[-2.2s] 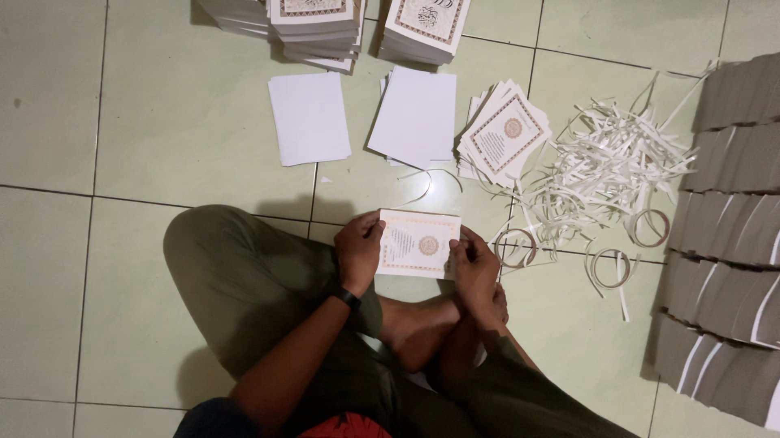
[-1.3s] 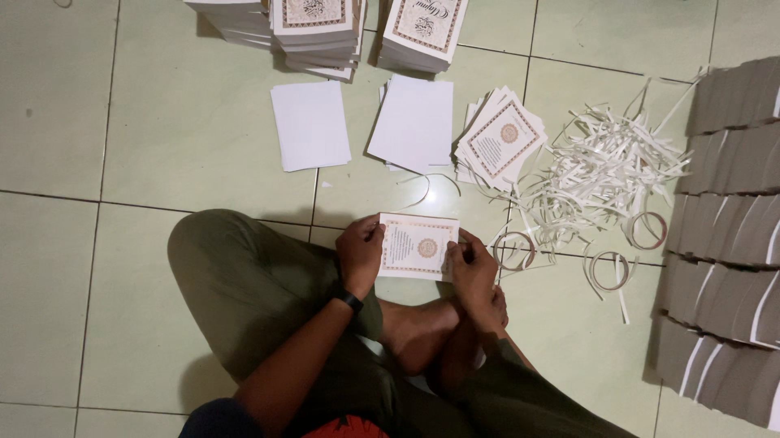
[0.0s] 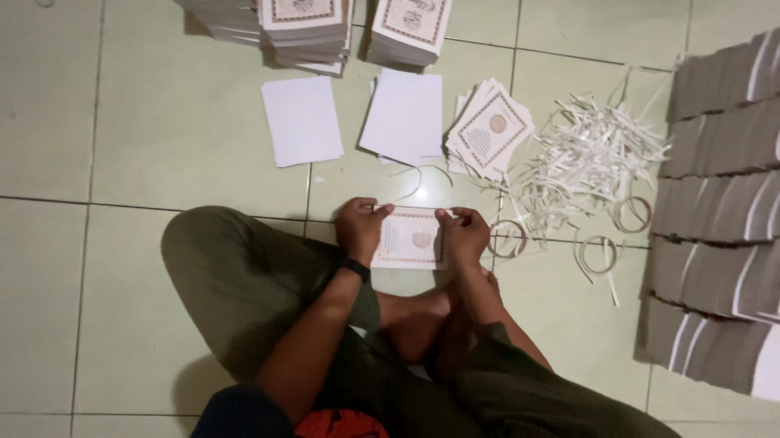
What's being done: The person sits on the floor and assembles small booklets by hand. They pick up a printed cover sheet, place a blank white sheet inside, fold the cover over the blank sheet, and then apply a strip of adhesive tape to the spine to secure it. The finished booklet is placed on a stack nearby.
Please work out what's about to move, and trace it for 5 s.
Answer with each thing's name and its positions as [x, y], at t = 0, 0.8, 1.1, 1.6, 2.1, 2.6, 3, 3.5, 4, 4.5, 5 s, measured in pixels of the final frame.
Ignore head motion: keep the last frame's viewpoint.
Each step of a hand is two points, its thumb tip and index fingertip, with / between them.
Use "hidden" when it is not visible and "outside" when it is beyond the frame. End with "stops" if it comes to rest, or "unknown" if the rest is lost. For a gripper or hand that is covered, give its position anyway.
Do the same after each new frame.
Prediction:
thin roll of double-sided tape: [506, 238] [497, 226] [501, 243] [501, 248] [521, 233] [522, 233] [479, 239] hidden hidden hidden hidden
white tape backing strip: hidden hidden hidden hidden hidden hidden [469, 231] [430, 214] [424, 211] stops
left hand: [392, 207]/[375, 203] [460, 230]/[475, 212] [490, 228]/[508, 221] [492, 232]/[512, 224] [501, 249]/[505, 240] [501, 251]/[501, 250] [460, 228]/[459, 224] [395, 208]/[394, 207] [387, 208]/[387, 205] stops
right hand: [437, 212]/[452, 214] [501, 245]/[507, 237] [505, 249]/[514, 239] [513, 254]/[522, 245] [506, 254]/[525, 246] [499, 259]/[518, 249] [485, 249]/[488, 239] [469, 225]/[470, 224] [459, 222]/[462, 222] stops

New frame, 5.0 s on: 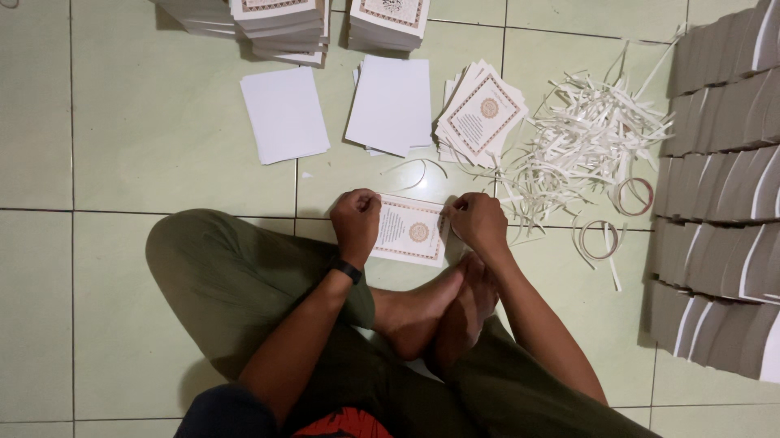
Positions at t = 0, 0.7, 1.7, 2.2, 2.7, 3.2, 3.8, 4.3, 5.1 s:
thin roll of double-sided tape: hidden [465, 227] [463, 232] [484, 231] [487, 237] [495, 227] [505, 215] stops
white tape backing strip: [414, 202] [414, 203] hidden hidden hidden hidden hidden hidden [378, 202]
left hand: [374, 198]/[374, 197] [375, 198]/[364, 203] [439, 229]/[451, 206] [438, 234]/[448, 209] [472, 225]/[480, 216] [448, 225]/[453, 214] [375, 207]/[373, 201] stops
right hand: [450, 209]/[455, 209] [448, 212]/[457, 213] [456, 209]/[461, 206] [479, 201]/[483, 199] [514, 223]/[503, 218] [507, 231]/[523, 192] [389, 199]/[389, 194] [385, 199]/[388, 197] [384, 200]/[385, 191]

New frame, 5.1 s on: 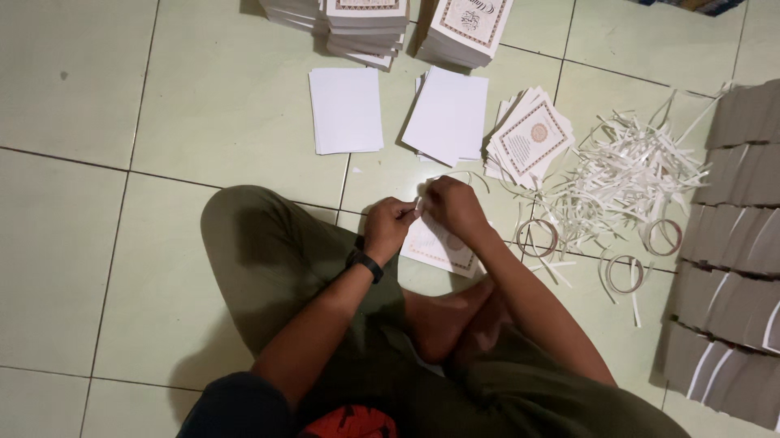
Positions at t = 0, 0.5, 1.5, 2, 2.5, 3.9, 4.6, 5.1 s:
folded white sheet with gold ornamental print inside: [445, 116] [445, 116] [445, 116] [445, 116] [455, 114] [433, 122] [434, 143] [492, 161]
folded white sheet: hidden hidden hidden hidden hidden [535, 176] [503, 114] [503, 114]
white tape backing strip: [420, 206] [420, 206] [422, 204] [527, 214] hidden hidden hidden hidden
left hand: [416, 213]/[415, 208] [417, 213]/[416, 206] [418, 213]/[416, 206] [417, 184]/[427, 167] [442, 143]/[452, 133] [387, 139]/[375, 130] [372, 160]/[368, 153] [425, 158]/[418, 149]
right hand: [427, 205]/[429, 196] [424, 203]/[425, 198] [432, 198]/[435, 194] [577, 208]/[569, 207] [600, 241]/[606, 233] [543, 197]/[542, 193] [510, 186]/[528, 156] [564, 221]/[596, 192]

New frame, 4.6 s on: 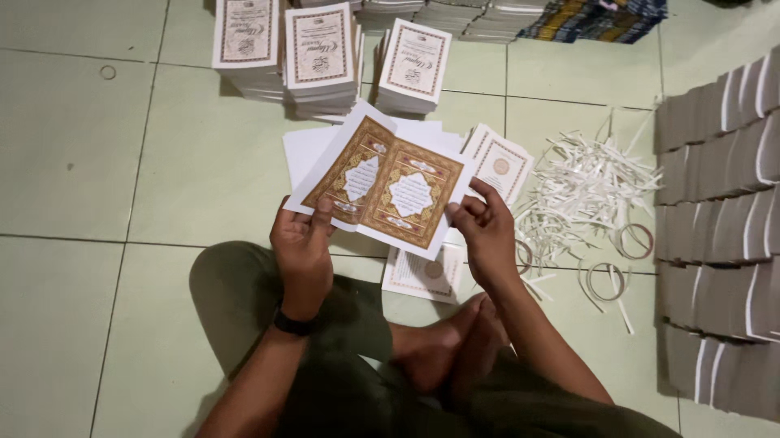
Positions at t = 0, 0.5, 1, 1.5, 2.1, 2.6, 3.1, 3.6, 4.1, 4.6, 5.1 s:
folded white sheet with gold ornamental print inside: [384, 180] [433, 189] [467, 210] [425, 284] [427, 268] stops
left hand: [323, 200]/[320, 195] [364, 193]/[359, 186] [430, 210]/[428, 197] [403, 260]/[392, 250] [396, 249]/[389, 242] stops
right hand: [456, 209]/[471, 181] [505, 233]/[529, 204] [492, 243]/[502, 235] [460, 277]/[466, 269] [462, 263]/[467, 256] [463, 260]/[468, 251] [466, 257]/[471, 249] [467, 256]/[470, 249] [464, 260]/[469, 252] stops

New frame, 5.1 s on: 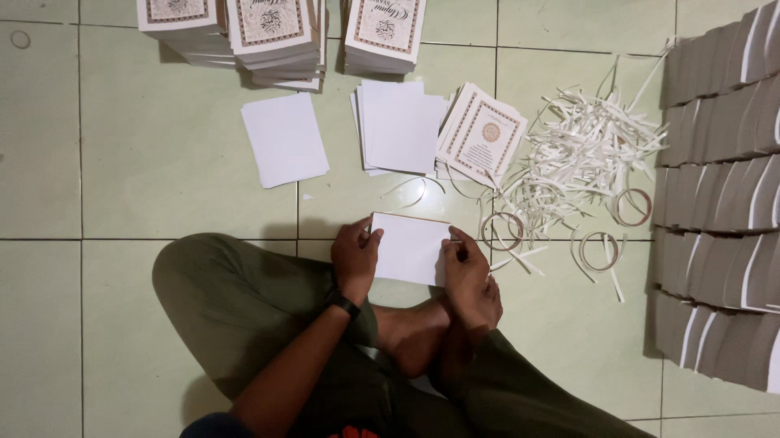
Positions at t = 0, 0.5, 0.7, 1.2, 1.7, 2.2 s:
booklet with ornate bordered page: [411, 245] [409, 246] [406, 246] [405, 251] [410, 249] [436, 297]
folded white sheet with gold ornamental print inside: [411, 251] [408, 249] [405, 249] [405, 251] [410, 249] [439, 284]
left hand: [378, 231]/[369, 218] [394, 217]/[372, 203] [399, 215]/[377, 205] [381, 211]/[370, 208] [372, 235]/[358, 222] [432, 303]/[431, 258]
right hand: [447, 242]/[451, 229] [424, 224]/[459, 213] [406, 216]/[447, 205] [444, 223]/[456, 222] [444, 244]/[456, 225] [455, 299]/[466, 263]

